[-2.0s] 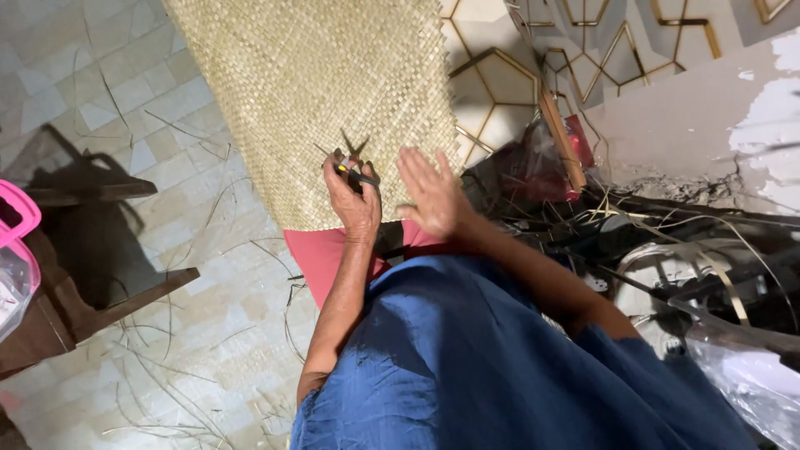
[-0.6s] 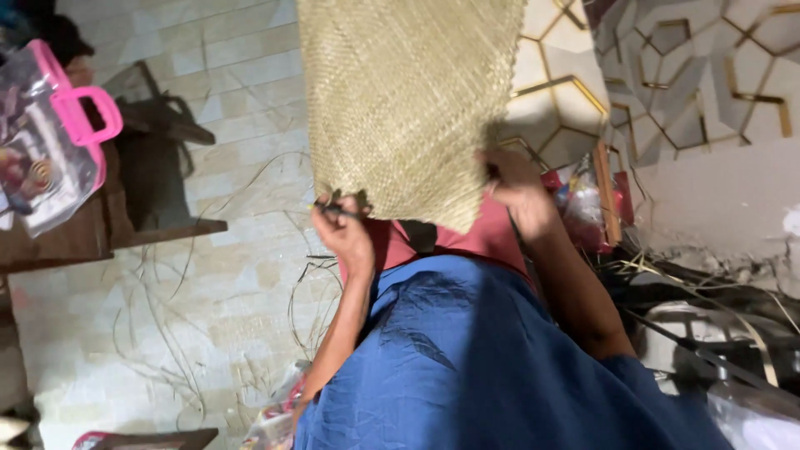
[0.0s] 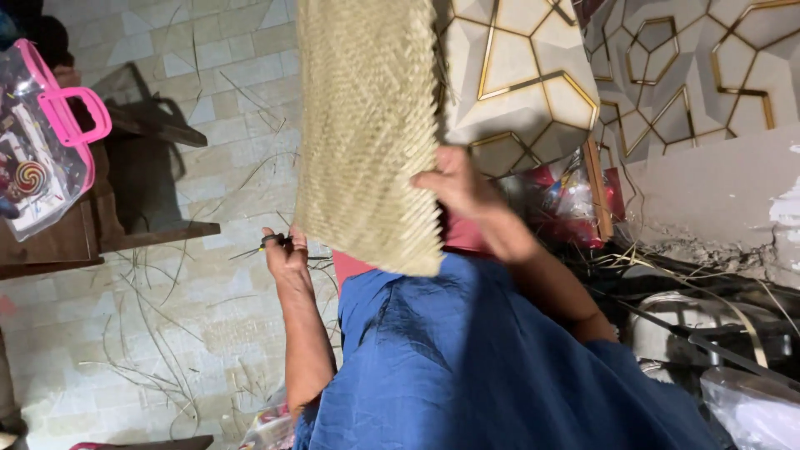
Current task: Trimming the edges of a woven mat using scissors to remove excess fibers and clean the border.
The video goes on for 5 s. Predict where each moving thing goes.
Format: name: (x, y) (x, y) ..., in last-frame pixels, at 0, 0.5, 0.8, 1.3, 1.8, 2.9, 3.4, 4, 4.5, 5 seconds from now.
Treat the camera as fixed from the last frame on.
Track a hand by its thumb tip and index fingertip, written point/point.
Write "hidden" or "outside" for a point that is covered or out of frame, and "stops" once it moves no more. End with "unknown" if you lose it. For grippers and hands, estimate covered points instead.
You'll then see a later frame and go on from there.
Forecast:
woven straw mat: (369, 125) (444, 116) (430, 131) (412, 101) (458, 98) (465, 144) (471, 142) (477, 137) (479, 132) (476, 126)
black-handled scissors: (270, 244) (276, 240) (255, 232) (253, 172) (255, 99) (379, 197) (374, 206) (401, 195) (355, 201) (379, 198)
left hand: (264, 223)/(280, 229) (282, 219)/(291, 228) (268, 206)/(262, 220) (240, 157)/(212, 160) (293, 105)/(266, 99) (404, 220)/(395, 197) (393, 232)/(378, 212) (399, 220)/(394, 194) (384, 210)/(366, 204) (422, 208)/(399, 203)
right hand: (405, 179)/(405, 169) (542, 170)/(551, 179) (553, 201)/(559, 204) (573, 137)/(572, 138) (546, 160)/(548, 164) (450, 222)/(475, 227) (434, 229)/(437, 230) (429, 215)/(428, 225) (454, 243)/(445, 231) (434, 208)/(427, 196)

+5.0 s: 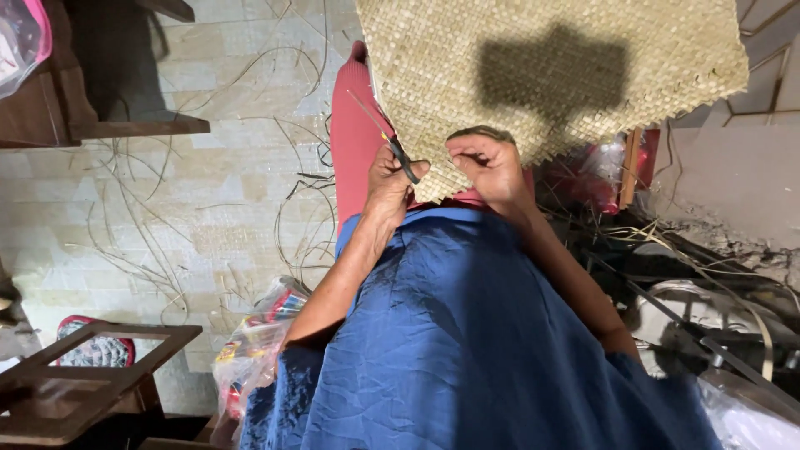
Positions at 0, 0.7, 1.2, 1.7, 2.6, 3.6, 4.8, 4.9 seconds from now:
woven straw mat: (525, 65) (532, 51) (531, 68) (527, 71) (530, 78) stops
black-handled scissors: (388, 140) (394, 141) (395, 141) (370, 145) (407, 190) (416, 187) stops
left hand: (437, 161)/(411, 149) (438, 174)/(416, 158) (433, 169)/(412, 154) (415, 158)/(400, 142) (394, 228)/(389, 196) (397, 217)/(394, 188) (386, 210)/(396, 191) (387, 209)/(396, 191)
right hand: (451, 160)/(445, 145) (449, 153)/(448, 159) (456, 154)/(452, 160) (510, 203)/(511, 200) (450, 178)/(459, 187) (442, 184)/(450, 188) stops

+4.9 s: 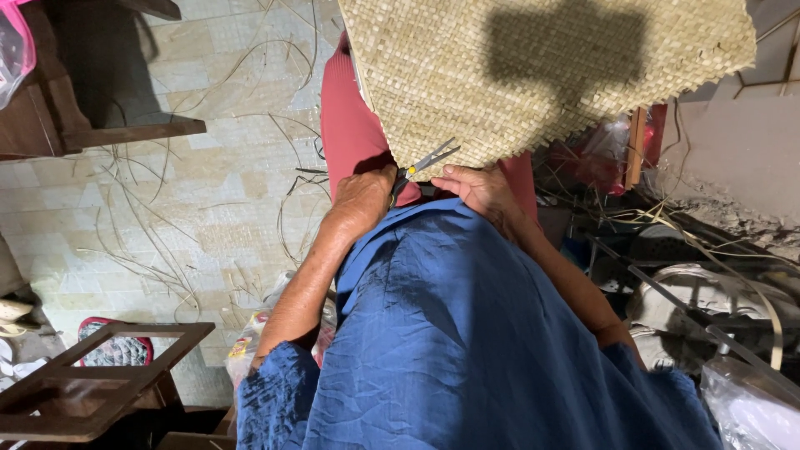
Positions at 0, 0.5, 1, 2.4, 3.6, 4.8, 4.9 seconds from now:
left hand: (383, 199)/(392, 180) (382, 194)/(395, 179) (391, 199)/(396, 184) (381, 190)/(393, 184) (388, 192)/(395, 187) (381, 183)/(393, 166) (382, 183)/(393, 165)
right hand: (438, 171)/(444, 171) (437, 168)/(445, 174) (437, 175)/(443, 176) (444, 173)/(450, 158) (440, 171)/(445, 166) (463, 157)/(471, 140) (463, 158)/(470, 142)

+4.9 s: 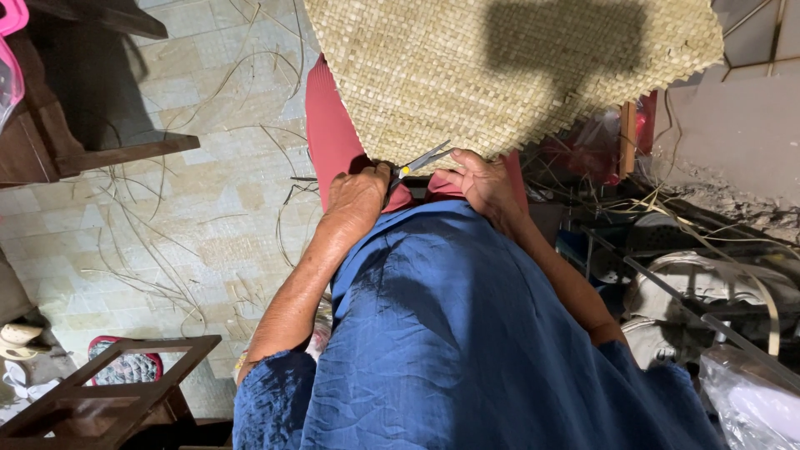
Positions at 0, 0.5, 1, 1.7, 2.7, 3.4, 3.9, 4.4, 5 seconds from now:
woven straw mat: (494, 56) (494, 57) (493, 59) (486, 66) (477, 67) (473, 66) (485, 64) stops
left hand: (373, 189)/(384, 170) (375, 190)/(389, 175) (382, 189)/(392, 182) (385, 193)/(387, 174) (373, 201)/(381, 189) (374, 198)/(383, 190) (379, 187)/(388, 183) stops
right hand: (453, 160)/(459, 143) (453, 161)/(459, 143) (453, 164)/(459, 146) (460, 175)/(476, 167) (442, 174)/(448, 163) (438, 171)/(444, 156) (444, 169)/(451, 155) (445, 169)/(452, 153) (456, 160)/(465, 146)

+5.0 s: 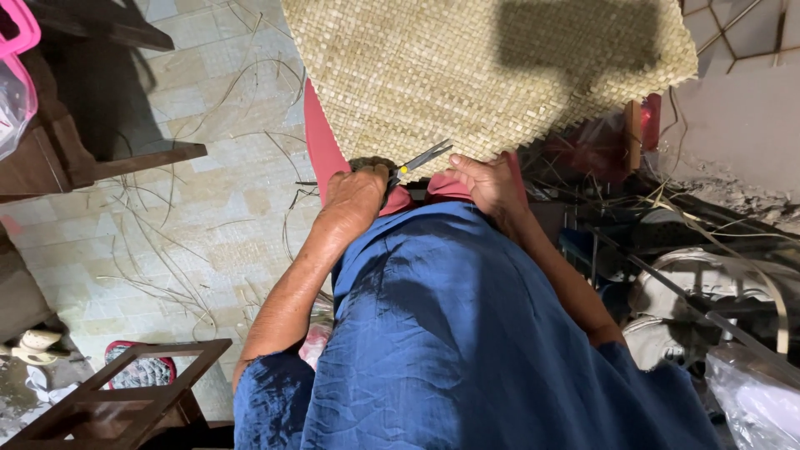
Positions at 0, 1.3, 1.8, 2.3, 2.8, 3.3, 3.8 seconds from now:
woven straw mat: (472, 65) (457, 76) (457, 79) (466, 72) (432, 61) (416, 50) (413, 49)
black-handled scissors: (404, 170) (399, 176) (399, 179) (395, 165) (375, 119) (418, 123) (413, 152)
left hand: (373, 194)/(382, 183) (369, 197)/(377, 193) (371, 195)/(379, 195) (371, 196)/(374, 193) (389, 157)/(375, 124) (405, 145)/(404, 106) (394, 183)/(398, 149)
right hand: (450, 163)/(459, 149) (440, 169)/(446, 157) (441, 171)/(447, 157) (457, 162)/(462, 157) (476, 151)/(472, 155) (485, 130)/(494, 134) (465, 144)/(476, 133)

